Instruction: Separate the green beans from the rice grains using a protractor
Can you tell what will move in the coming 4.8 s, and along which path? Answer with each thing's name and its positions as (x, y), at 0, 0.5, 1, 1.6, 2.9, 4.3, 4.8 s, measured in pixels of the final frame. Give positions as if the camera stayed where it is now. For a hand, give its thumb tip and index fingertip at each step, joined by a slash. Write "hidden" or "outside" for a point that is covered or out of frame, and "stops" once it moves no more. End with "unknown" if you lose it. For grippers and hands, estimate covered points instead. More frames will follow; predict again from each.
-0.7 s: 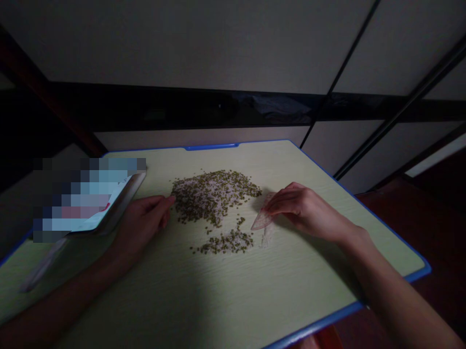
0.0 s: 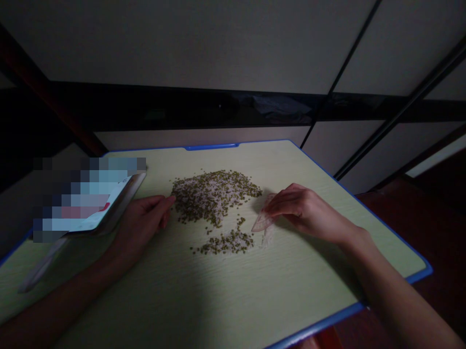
right hand: (281, 211)/(264, 223) (278, 215)/(266, 228) (274, 215)/(258, 224) (278, 216)/(267, 230) (275, 216)/(263, 227) (279, 215)/(262, 227) (273, 216)/(256, 225)

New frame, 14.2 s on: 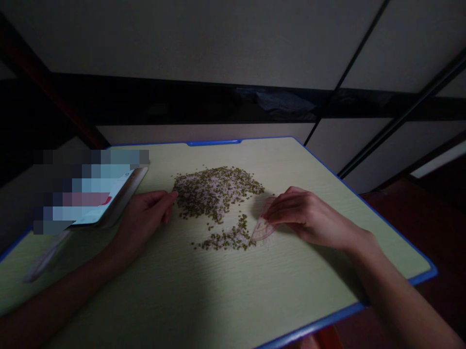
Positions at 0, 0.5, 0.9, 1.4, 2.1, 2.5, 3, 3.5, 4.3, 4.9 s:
clear pink plastic protractor: (263, 223) (270, 220) (272, 223) (267, 220) (263, 220) (267, 220) (266, 224) (265, 224) (262, 218) (262, 215)
right hand: (278, 220)/(265, 233) (282, 217)/(269, 231) (282, 221)/(271, 237) (281, 217)/(270, 231) (278, 218)/(267, 231) (281, 217)/(270, 233) (280, 221)/(268, 237) (276, 223)/(265, 235) (280, 216)/(263, 226) (282, 212)/(265, 223)

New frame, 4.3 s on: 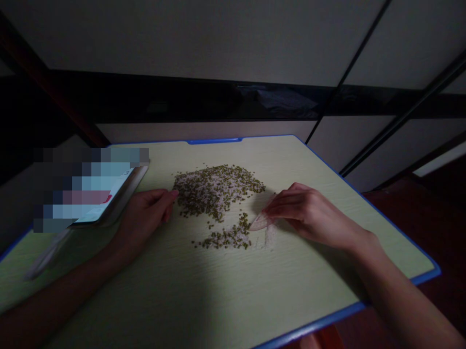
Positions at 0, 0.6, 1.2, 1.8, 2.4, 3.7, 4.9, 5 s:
right hand: (281, 215)/(264, 225) (283, 211)/(265, 221) (283, 213)/(266, 223) (287, 213)/(269, 223) (284, 214)/(267, 227) (282, 216)/(270, 229) (280, 221)/(268, 236) (280, 222)/(267, 238)

